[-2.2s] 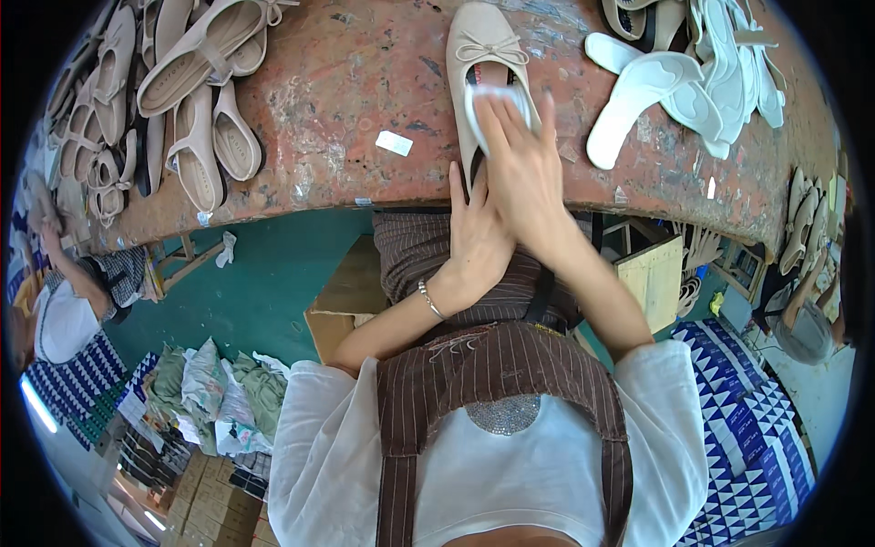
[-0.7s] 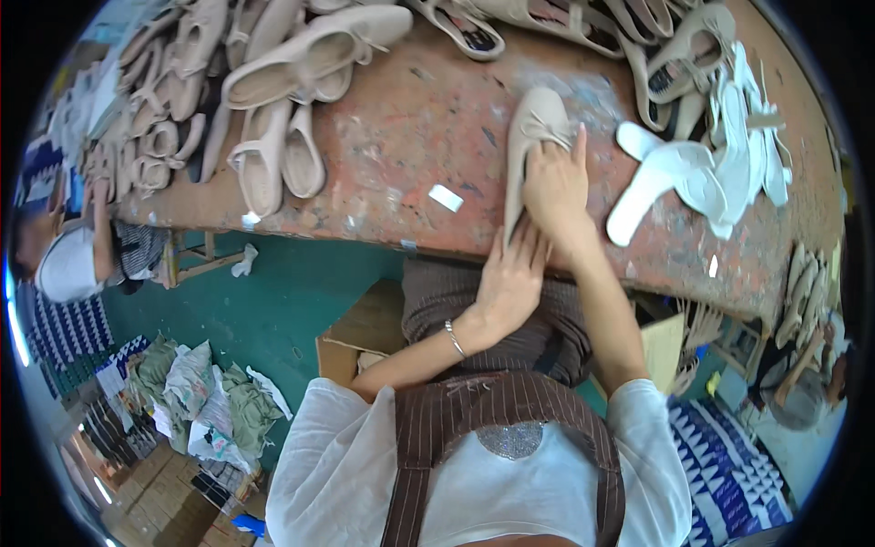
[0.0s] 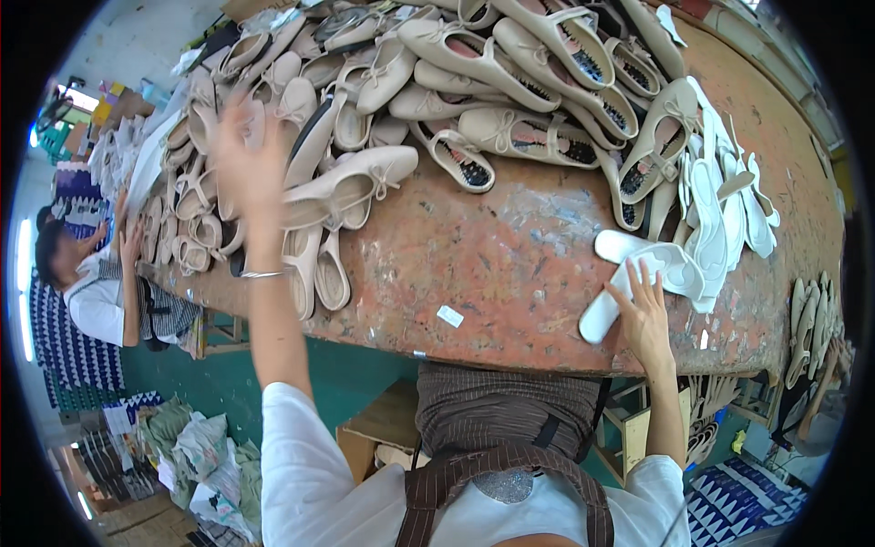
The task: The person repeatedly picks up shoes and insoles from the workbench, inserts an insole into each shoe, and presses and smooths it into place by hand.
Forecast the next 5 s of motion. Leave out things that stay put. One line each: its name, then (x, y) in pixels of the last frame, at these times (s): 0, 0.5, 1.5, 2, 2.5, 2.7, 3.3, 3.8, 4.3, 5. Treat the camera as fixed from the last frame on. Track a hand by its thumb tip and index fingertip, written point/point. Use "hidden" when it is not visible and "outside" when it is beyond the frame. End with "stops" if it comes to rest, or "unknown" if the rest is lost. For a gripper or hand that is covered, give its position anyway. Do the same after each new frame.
beige ballet flat with bow: (476, 62) (446, 123) (498, 319) (495, 317) (498, 322) (497, 322) (511, 293) (512, 269) (518, 266) (273, 139)
white and beige insole: (629, 283) (628, 314) (579, 326) (515, 320) (517, 329) (516, 326) (513, 296) (502, 278) (519, 260) hidden
white and beige insole: (625, 249) (625, 249) (625, 249) (625, 249) (625, 249) (625, 249) (625, 249) (625, 249) (625, 249) (644, 261)
left hand: (295, 110)/(265, 96) (430, 136)/(420, 125) (465, 337)/(430, 298) (469, 347)/(438, 302) (444, 305)/(440, 307) (439, 303)/(439, 304) (508, 362)/(493, 359) (525, 363)/(531, 331) (530, 359)/(531, 330) (290, 235)/(263, 223)
right hand: (630, 309)/(611, 285) (644, 307)/(644, 303) (565, 340)/(555, 323) (500, 332)/(490, 326) (483, 344)/(467, 326) (489, 344)/(472, 331) (523, 285)/(526, 262) (517, 288)/(511, 265) (515, 284)/(519, 265) (629, 287)/(629, 257)

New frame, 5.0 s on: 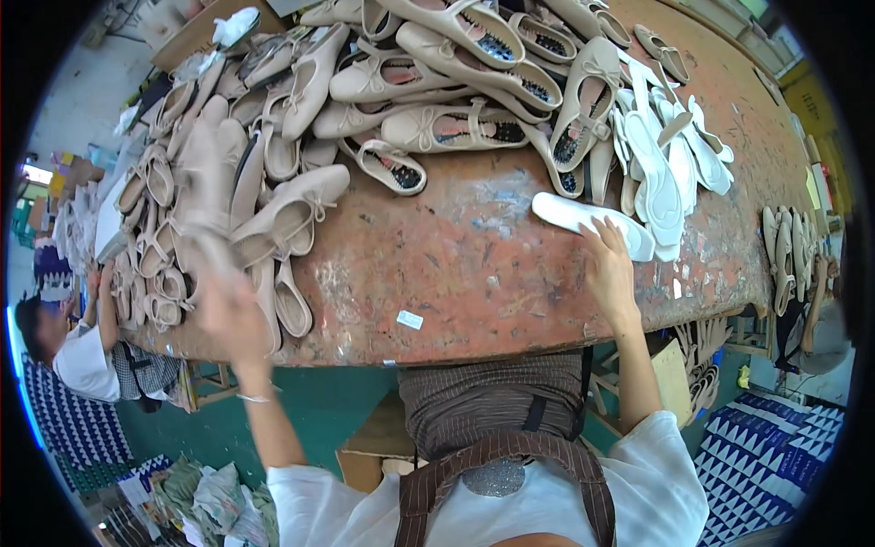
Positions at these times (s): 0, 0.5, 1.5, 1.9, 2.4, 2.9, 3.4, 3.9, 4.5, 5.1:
beige ballet flat with bow: (209, 185) (176, 208) hidden hidden hidden hidden hidden hidden hidden hidden
beige ballet flat with bow: (458, 25) (431, 16) (451, 300) (452, 298) (456, 300) (458, 276) (474, 267) (473, 256) (459, 261) (157, 179)
white and beige insole: (593, 224) (615, 230) (479, 295) (464, 296) (468, 299) (460, 275) (478, 301) hidden hidden hidden
white and beige insole: hidden hidden hidden hidden hidden hidden hidden (655, 180) (655, 180) (649, 160)
left hand: (240, 271)/(214, 265) (453, 31)/(427, 19) (428, 328)/(382, 291) (424, 320)/(389, 295) (401, 288)/(394, 297) (411, 304)/(405, 313) (517, 359)/(511, 328) (512, 353)/(508, 326) (504, 347)/(496, 328) (206, 181)/(180, 171)
right hand: (585, 254)/(578, 224) (631, 250)/(624, 236) (484, 308)/(466, 300) (460, 315)/(445, 311) (452, 324)/(415, 317) (488, 264)/(484, 255) (494, 310)/(481, 284) (479, 277)/(475, 249) (458, 271)/(462, 268) (647, 185)/(665, 165)

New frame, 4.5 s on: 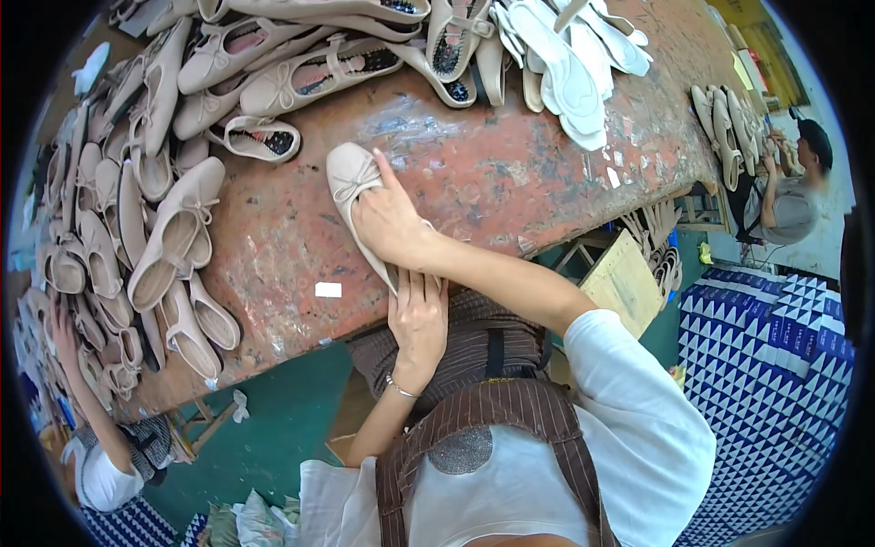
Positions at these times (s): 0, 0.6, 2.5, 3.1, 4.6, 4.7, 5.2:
beige ballet flat with bow: (366, 208) (49, 259) hidden hidden hidden hidden hidden
beige ballet flat with bow: (349, 7) (349, 7) (364, 278) (372, 282) (378, 209) stops
white and beige insole: (563, 68) (550, 49) (381, 273) (391, 273) (380, 220) (382, 218) (371, 212)
left hand: (441, 282)/(425, 266) (87, 236)/(65, 240) (344, 298)/(309, 294) (324, 292)/(318, 293) (436, 300)/(420, 269) (438, 301)/(422, 270) (438, 301)/(429, 276)
right hand: (366, 218)/(370, 215) (555, 75)/(571, 52) (379, 288)/(364, 286) (380, 300)/(351, 301) (393, 251)/(367, 223) (394, 254)/(372, 222) (386, 238)/(382, 204)

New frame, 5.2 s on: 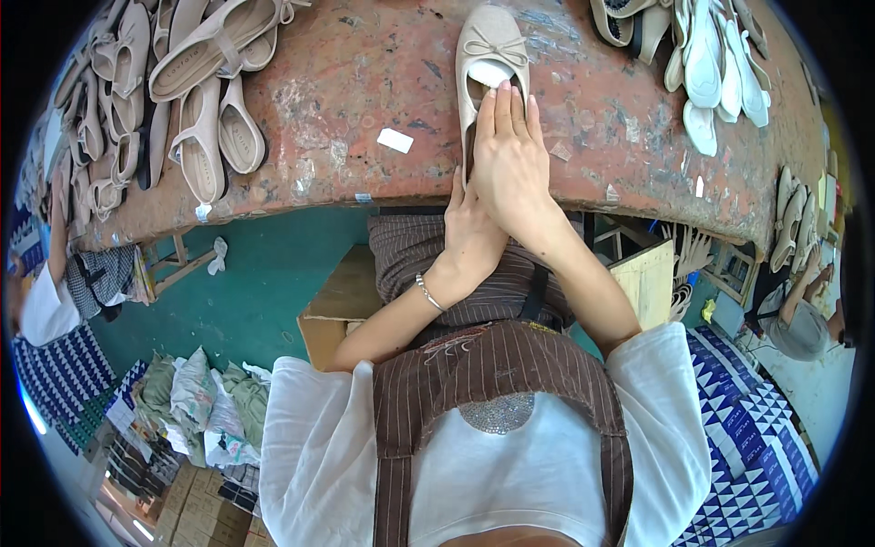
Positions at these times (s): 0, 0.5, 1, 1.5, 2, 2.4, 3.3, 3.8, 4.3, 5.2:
beige ballet flat with bow: (489, 89) (485, 77) outside hidden hidden hidden hidden hidden hidden hidden
beige ballet flat with bow: outside outside outside outside (508, 121) (463, 139) (448, 145) (455, 151) (454, 146) (514, 108)
white and beige insole: hidden (722, 58) (715, 56) (754, 111) (700, 155) (541, 137) (468, 141) (474, 150) (473, 142) (509, 120)
left hand: (502, 207)/(505, 177) (501, 194)/(505, 160) (168, 35)/(149, 44) outside (482, 64)/(497, 60) (403, 152)/(355, 116) (406, 158)/(377, 149) (394, 149)/(382, 148) (375, 144)/(376, 147) (526, 210)/(530, 172)
right hand: (490, 115)/(504, 80) (482, 83)/(484, 73) (704, 53)/(714, 57) (755, 103)/(748, 82) (709, 153)/(675, 123) (513, 165)/(499, 150) (442, 157)/(434, 151) (446, 174)/(424, 157) (474, 177)/(456, 160) (522, 133)/(514, 93)

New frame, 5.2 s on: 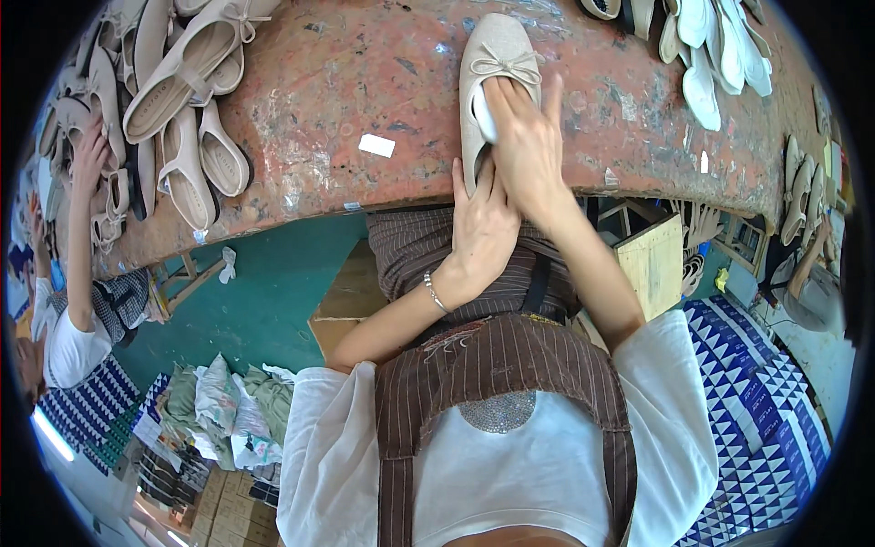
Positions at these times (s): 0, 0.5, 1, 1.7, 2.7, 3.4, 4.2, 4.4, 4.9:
beige ballet flat with bow: outside outside outside outside (441, 134) (429, 138) (453, 116) (476, 105) (478, 82)
white and beige insole: hidden hidden (704, 4) (692, 3) (558, 134) (459, 134) (465, 104) (483, 116) (466, 90)
left hand: (518, 203)/(518, 164) (521, 197)/(519, 162) (507, 195)/(508, 168) outside (383, 153)/(337, 128) (372, 140)/(355, 134) (390, 158)/(387, 167) (488, 203)/(474, 209) (503, 201)/(497, 163)
right hand: (505, 125)/(491, 85) (506, 123)/(501, 89) (483, 105)/(486, 100) outside/(704, 5) (551, 155)/(535, 128) (448, 162)/(426, 152) (501, 107)/(486, 85) (503, 100)/(488, 83) (485, 106)/(475, 81)

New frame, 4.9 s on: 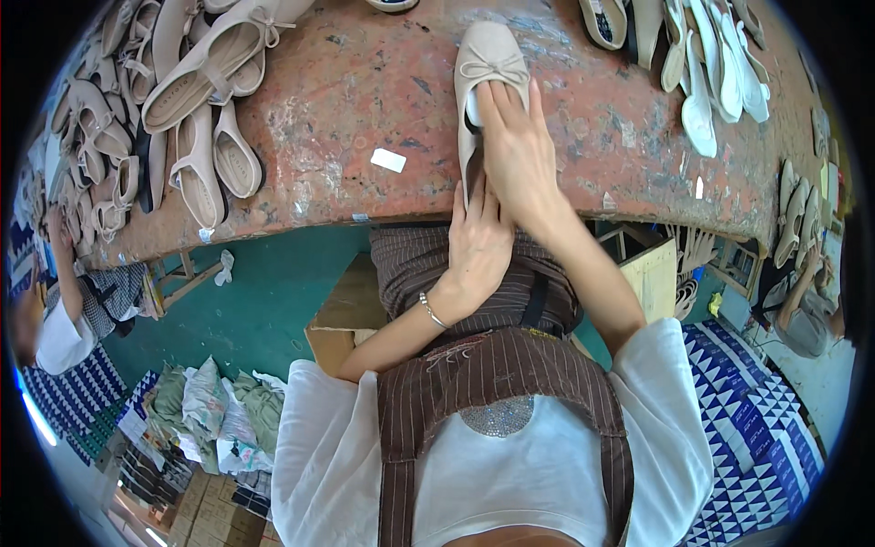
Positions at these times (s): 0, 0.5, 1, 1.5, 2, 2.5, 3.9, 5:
beige ballet flat with bow: (488, 103) (488, 96) (455, 114) (95, 61) (110, 45) (110, 45) hidden hidden
beige ballet flat with bow: outside outside outside outside outside (436, 80) (439, 144) (415, 147)
white and beige insole: (477, 109) (471, 117) (466, 126) hidden hidden hidden hidden hidden
white and beige insole: hidden hidden (729, 71) (729, 71) (729, 71) (691, 83) (638, 96) (450, 141)
beige insole: hidden hidden (684, 42) (658, 38) (653, 78) (644, 83) hidden hidden
left hand: (506, 219)/(501, 182) (510, 211)/(509, 178) (475, 206)/(468, 179) unknown
right hand: (494, 126)/(486, 101) (496, 108)/(494, 93) (481, 125)/(447, 106) (658, 42)/(675, 52) (660, 98)/(672, 88) (705, 80)/(714, 87) (653, 102)/(617, 82) (428, 170)/(412, 162)

